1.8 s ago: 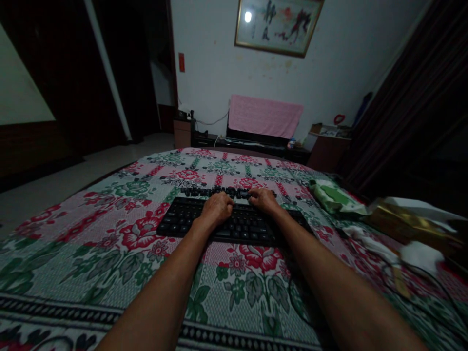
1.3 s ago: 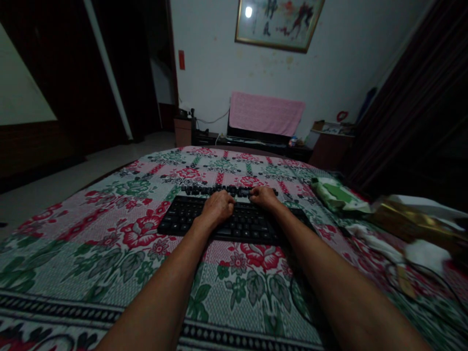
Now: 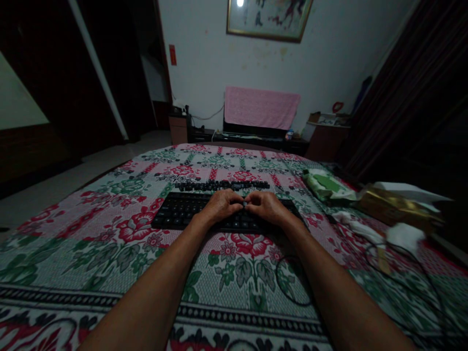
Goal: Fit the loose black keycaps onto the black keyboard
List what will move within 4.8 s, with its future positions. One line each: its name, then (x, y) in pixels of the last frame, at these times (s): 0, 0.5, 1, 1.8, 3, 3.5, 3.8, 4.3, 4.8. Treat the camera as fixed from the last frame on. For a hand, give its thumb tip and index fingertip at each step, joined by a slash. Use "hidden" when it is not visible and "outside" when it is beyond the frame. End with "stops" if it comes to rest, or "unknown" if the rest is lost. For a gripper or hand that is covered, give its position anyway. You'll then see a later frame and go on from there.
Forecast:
left hand: (241, 206)/(245, 201) (241, 209)/(242, 207) (240, 209)/(242, 208) (240, 207)/(243, 203) (238, 207)/(240, 208) (232, 226)/(228, 209) (232, 230)/(227, 208) (234, 229)/(229, 208) (235, 227)/(229, 207)
right hand: (248, 206)/(245, 203) (250, 207)/(243, 205) (248, 208)/(243, 207) (248, 208)/(244, 208) (248, 205)/(244, 209) (245, 223)/(244, 214) (243, 229)/(243, 216) stops

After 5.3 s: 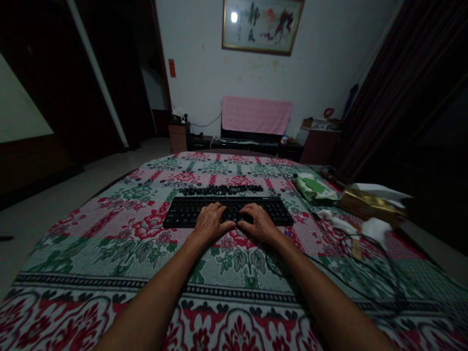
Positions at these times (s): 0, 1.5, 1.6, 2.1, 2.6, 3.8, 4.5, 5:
black keycap: hidden hidden hidden hidden (235, 191) (237, 199) (236, 199) (235, 205)
left hand: (234, 224)/(228, 208) (220, 202)/(218, 200) (218, 202)/(216, 201) (218, 202)/(216, 202) (217, 201)/(216, 202) (234, 202)/(236, 197) (231, 204)/(233, 201) (233, 206)/(234, 202)
right hand: (241, 222)/(240, 214) (241, 222)/(240, 213) (242, 219)/(240, 212) (239, 192)/(236, 188) (237, 192)/(235, 191) (241, 202)/(238, 199) (244, 200)/(238, 197) (239, 205)/(235, 203)

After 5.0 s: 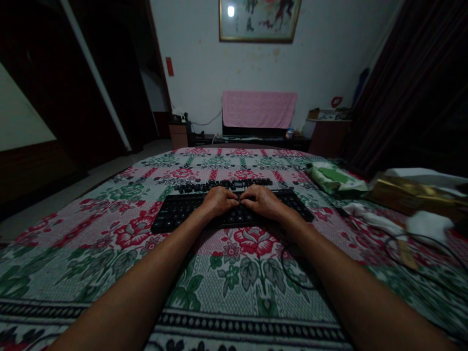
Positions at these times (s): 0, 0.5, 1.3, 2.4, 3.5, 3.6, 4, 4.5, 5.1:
left hand: (238, 202)/(238, 198) (237, 203)/(237, 199) (236, 202)/(238, 199) (235, 202)/(239, 200) (231, 186)/(233, 185) stops

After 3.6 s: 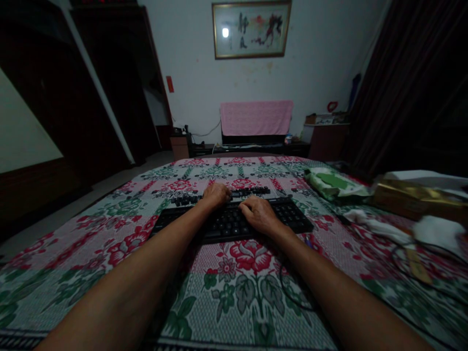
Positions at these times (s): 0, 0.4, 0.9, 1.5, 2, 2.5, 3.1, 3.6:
black keycap: hidden hidden hidden (230, 197) (226, 209) (229, 212) stops
left hand: (228, 198)/(230, 196) (230, 199)/(232, 196) (229, 201)/(232, 197) (228, 199)/(230, 197) (225, 213)/(226, 211) (229, 215)/(229, 214) stops
right hand: (242, 206)/(241, 210) (242, 206)/(241, 211) (242, 206)/(242, 211) (242, 206)/(242, 210) (242, 207)/(239, 209) (242, 209)/(236, 208) (235, 214)/(228, 213) (234, 214)/(228, 212)

